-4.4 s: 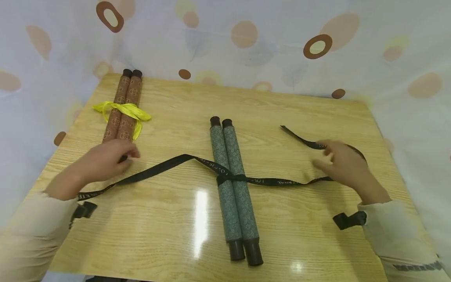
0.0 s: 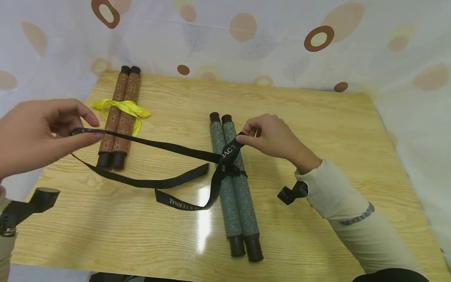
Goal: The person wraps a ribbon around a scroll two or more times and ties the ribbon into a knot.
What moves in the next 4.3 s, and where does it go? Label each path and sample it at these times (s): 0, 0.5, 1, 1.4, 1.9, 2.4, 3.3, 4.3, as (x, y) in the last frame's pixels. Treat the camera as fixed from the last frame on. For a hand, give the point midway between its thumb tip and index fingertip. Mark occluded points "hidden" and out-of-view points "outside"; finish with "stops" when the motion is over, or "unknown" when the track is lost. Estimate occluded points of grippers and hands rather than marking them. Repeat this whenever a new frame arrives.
black ribbon with lettering: (221, 163) (227, 167) (228, 176) (226, 176) (226, 175) (225, 174) (223, 170) (228, 172)
right hand: (245, 140) (242, 139) (241, 144) (233, 151) (246, 152) (245, 165) (239, 169) (287, 164)

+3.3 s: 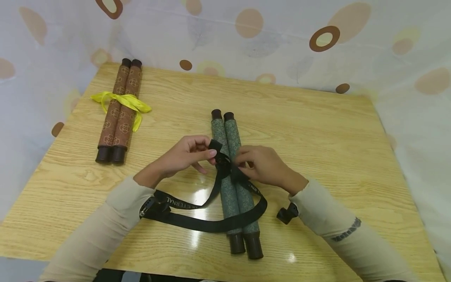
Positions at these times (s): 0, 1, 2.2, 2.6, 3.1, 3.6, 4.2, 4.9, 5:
green patterned scroll: (235, 180) (235, 180) (235, 180) (235, 180) (235, 180) (235, 181) (236, 177) (250, 166) (252, 164)
black ribbon with lettering: (225, 168) (231, 170) (231, 170) (231, 170) (231, 170) (229, 170) (230, 165) (243, 154) (245, 152)
left hand: (218, 154) (202, 157) (187, 158) (189, 160) (209, 171) (233, 194) (233, 190) (246, 179) (248, 177)
right hand: (241, 167) (290, 163) (313, 178) (308, 178) (294, 175) (253, 193) (252, 188) (265, 179) (267, 177)

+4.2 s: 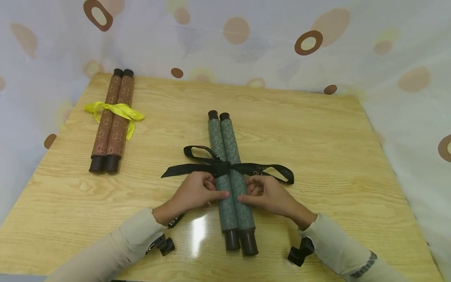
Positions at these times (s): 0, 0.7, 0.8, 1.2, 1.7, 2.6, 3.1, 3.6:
green patterned scroll: (230, 179) (243, 167) (245, 165) (253, 158) (264, 151) (285, 141) (300, 140) hidden
black ribbon with lettering: (224, 168) (236, 156) (238, 154) (246, 147) (258, 139) (279, 129) (294, 128) hidden
left hand: (228, 191) (240, 180) (242, 178) (249, 171) (259, 163) (280, 154) (294, 153) unknown
right hand: (247, 189) (259, 180) (261, 178) (269, 171) (279, 164) (298, 156) (312, 155) unknown

